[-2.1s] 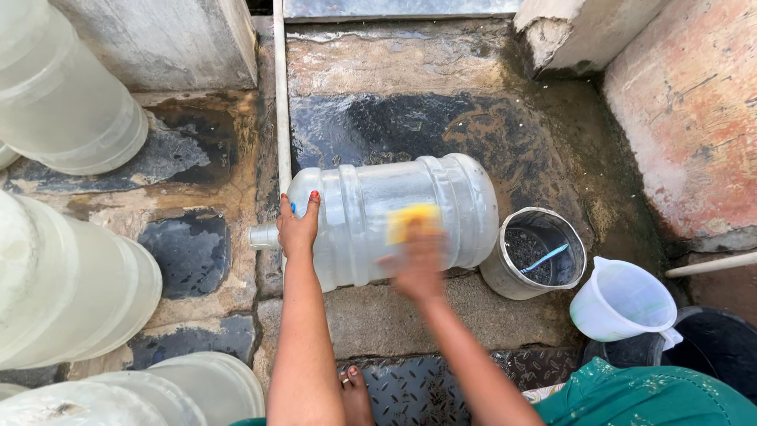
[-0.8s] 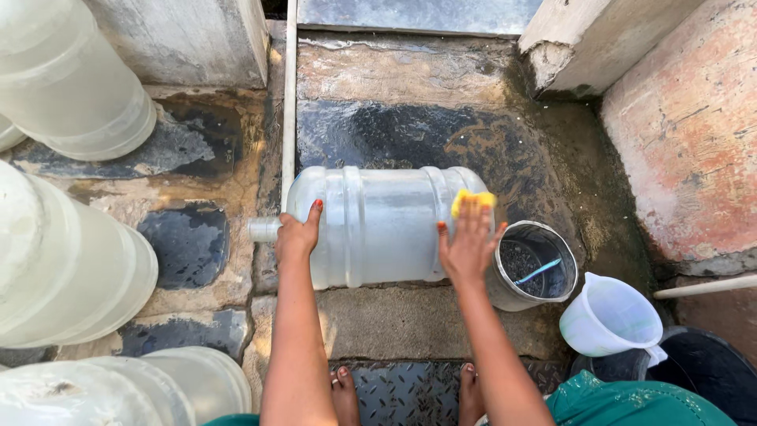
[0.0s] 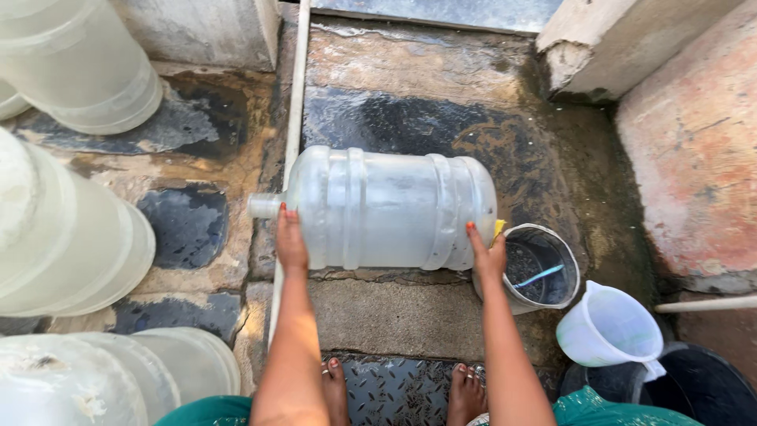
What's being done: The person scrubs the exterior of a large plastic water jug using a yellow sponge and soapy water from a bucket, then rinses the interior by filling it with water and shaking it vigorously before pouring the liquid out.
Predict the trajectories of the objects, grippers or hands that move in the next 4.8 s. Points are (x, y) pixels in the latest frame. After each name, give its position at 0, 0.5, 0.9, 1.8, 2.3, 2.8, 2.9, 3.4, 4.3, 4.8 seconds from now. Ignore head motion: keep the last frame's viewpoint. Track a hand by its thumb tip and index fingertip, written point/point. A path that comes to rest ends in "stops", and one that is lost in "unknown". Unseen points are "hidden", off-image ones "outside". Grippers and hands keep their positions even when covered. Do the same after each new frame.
large translucent plastic water jug: (384, 209) (383, 221) (384, 221) (389, 211) (386, 217) (386, 218) (387, 220) (386, 219) (383, 199) (447, 194)
yellow sponge: (498, 228) (406, 193) (457, 200) (502, 224) (457, 191) (485, 202) (484, 208) (475, 229) (456, 320) (456, 320)
left hand: (289, 208)/(281, 205) (314, 191)/(278, 189) (315, 191)/(284, 188) (292, 217)/(286, 212) (323, 191)/(277, 198) (325, 192)/(279, 200) (325, 192)/(280, 199) (317, 190)/(278, 196) (253, 176)/(255, 171) (176, 105)/(171, 16)
right hand: (467, 227)/(488, 229) (370, 214)/(383, 207) (441, 217)/(452, 200) (473, 224)/(499, 223) (417, 211)/(454, 196) (444, 226)/(472, 201) (444, 229)/(471, 207) (436, 259)/(462, 235) (538, 191)/(501, 192) (653, 253)/(564, 232)

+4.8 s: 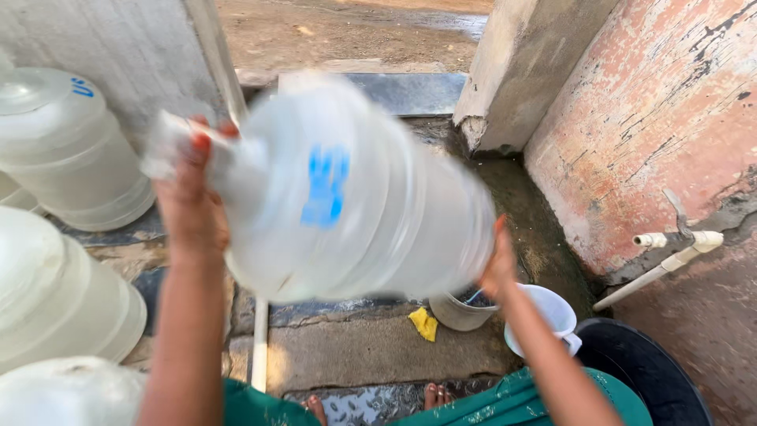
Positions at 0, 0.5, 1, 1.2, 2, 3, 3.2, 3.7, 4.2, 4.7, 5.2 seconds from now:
large translucent plastic water jug: (349, 199) (385, 233) (388, 245) (359, 248) (335, 259) (351, 264) (344, 282) (346, 299) (354, 255) (356, 264) (341, 266)
left hand: (200, 157)/(195, 131) (180, 329)/(158, 243) (161, 303)/(145, 251) (283, 232)/(254, 197) (196, 282)/(176, 235) (254, 261)/(229, 224) (259, 253)/(231, 220) (276, 230)/(258, 203) (267, 276)/(244, 183) (137, 345)/(138, 329) (191, 326)/(172, 273)
right hand: (510, 221)/(467, 227) (514, 242)/(489, 223) (505, 250)/(486, 234) (459, 284)/(446, 271) (466, 280)/(441, 272) (457, 282)/(442, 274) (451, 286)/(433, 284) (451, 300)/(432, 294) (455, 260)/(425, 256) (458, 257)/(440, 254) (460, 264)/(437, 253)

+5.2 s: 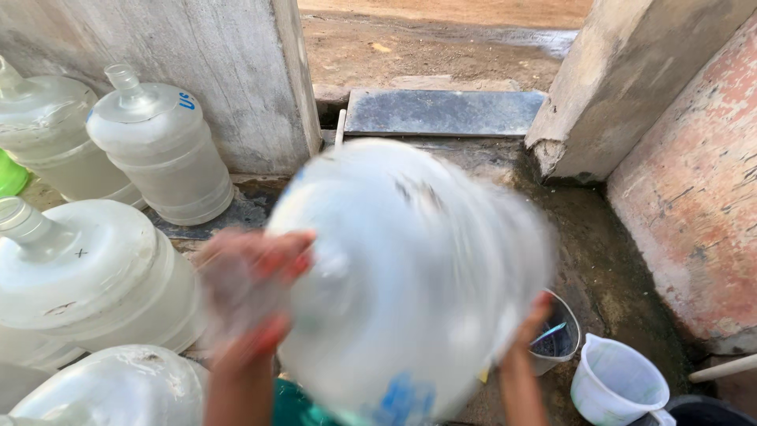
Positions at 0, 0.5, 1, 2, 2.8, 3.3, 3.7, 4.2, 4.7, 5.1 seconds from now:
large translucent plastic water jug: (402, 278) (404, 293) (389, 278) (388, 264) (419, 248) (422, 272) (385, 296) (396, 299) (389, 263) (379, 285)
left hand: (277, 319)/(265, 266) (345, 241)/(332, 217) (281, 226)/(274, 206) (262, 245)/(244, 220) (191, 273)/(199, 191) (300, 254)/(281, 232) (315, 227)/(294, 209) (330, 235)/(316, 224) (188, 250)/(186, 202) (309, 243)/(290, 214)
right hand: (520, 293)/(494, 277) (509, 328)/(485, 324) (523, 307)/(501, 299) (529, 285)/(508, 276) (635, 295)/(570, 253) (533, 299)/(505, 290) (486, 311)/(473, 308) (498, 324)/(481, 316) (598, 289)/(539, 260) (495, 301)/(475, 299)

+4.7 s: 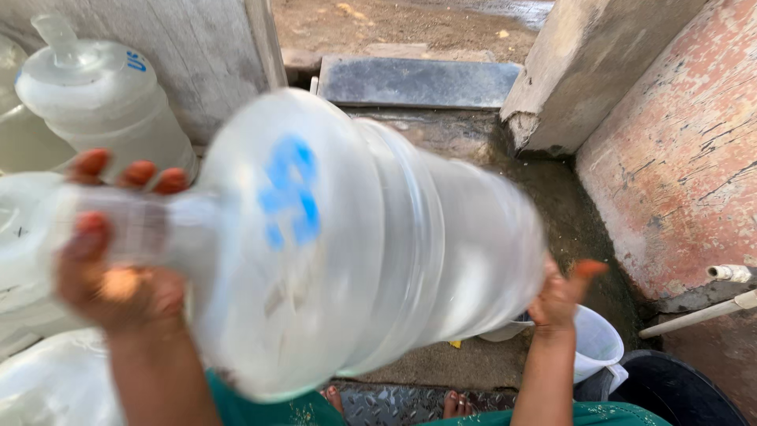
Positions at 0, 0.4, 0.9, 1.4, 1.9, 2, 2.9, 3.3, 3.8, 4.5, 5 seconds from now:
large translucent plastic water jug: (361, 243) (352, 264) (362, 295) (359, 275) (427, 163) (493, 139) (452, 287) (580, 191) (451, 263) (513, 159) (440, 259)
left hand: (122, 235)/(119, 178) (273, 222)/(250, 191) (315, 228)/(292, 196) (277, 228)/(253, 195) (227, 196)/(248, 205) (236, 194)/(255, 185) (300, 224)/(292, 254) (246, 173)/(253, 176) (294, 213)/(293, 239) (239, 151)/(262, 164) (294, 206)/(292, 229)
right hand: (568, 263)/(513, 236) (469, 276)/(449, 275) (455, 299)/(438, 293) (466, 289)/(456, 286) (604, 193)/(633, 158) outside (572, 248)/(581, 271) outside/(731, 190) (587, 226)/(569, 238) (740, 206)/(694, 159) (564, 213)/(556, 232)

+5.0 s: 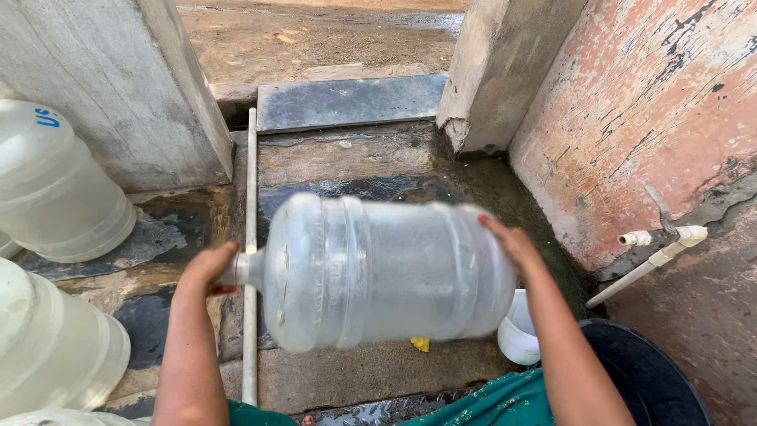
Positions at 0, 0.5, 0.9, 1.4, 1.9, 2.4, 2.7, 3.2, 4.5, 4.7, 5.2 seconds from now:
large translucent plastic water jug: (384, 272) (415, 177) (379, 245) (406, 169) (386, 225) (391, 175) (435, 193) (379, 287) (376, 233) (388, 154) (379, 210)
left hand: (236, 240)/(236, 263) (79, 215)/(117, 192) (169, 213)/(203, 249) (159, 221)/(165, 211) (197, 225)/(221, 249) (167, 207)/(169, 197) (124, 198)/(135, 203) (220, 245)/(209, 280) (177, 221)/(190, 234) (122, 228)/(129, 200) (177, 225)/(198, 238)
right hand: (489, 214)/(489, 231) (572, 197)/(542, 179) (517, 201)/(501, 209) (603, 202)/(588, 177) (539, 206)/(522, 199) (567, 200)/(549, 186) (557, 196)/(525, 182) (482, 230)/(483, 245) (522, 212)/(516, 216) (584, 191)/(552, 176) (547, 202)/(520, 199)

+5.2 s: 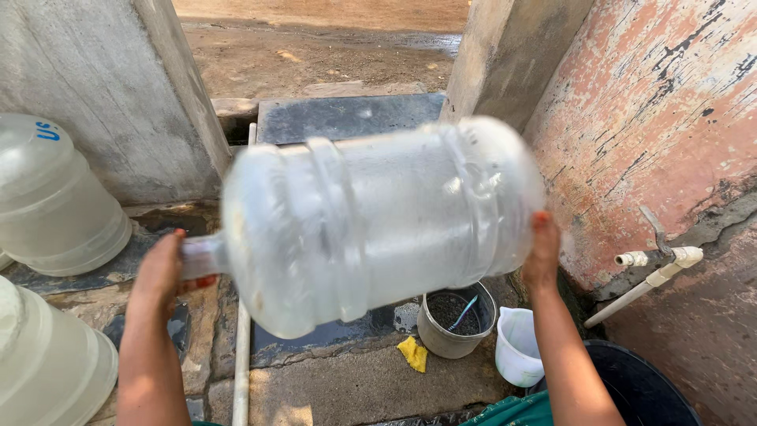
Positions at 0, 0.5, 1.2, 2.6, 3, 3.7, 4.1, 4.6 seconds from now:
large translucent plastic water jug: (378, 222) (383, 222) (390, 262) (385, 226) (406, 198) (394, 182) (402, 206) (386, 279)
left hand: (178, 236)/(198, 249) (189, 230)/(201, 236) (203, 242)/(223, 263) (177, 239)/(175, 235) (165, 226)/(176, 226) (162, 230)/(161, 207) (177, 221)/(185, 227) (221, 243)/(225, 267)
right hand: (544, 216)/(517, 213) (532, 223)/(520, 217) (518, 226)/(500, 229) (535, 220)/(517, 219) (564, 213)/(531, 197) (570, 228)/(543, 197) (548, 216)/(522, 201) (500, 234)/(492, 237)

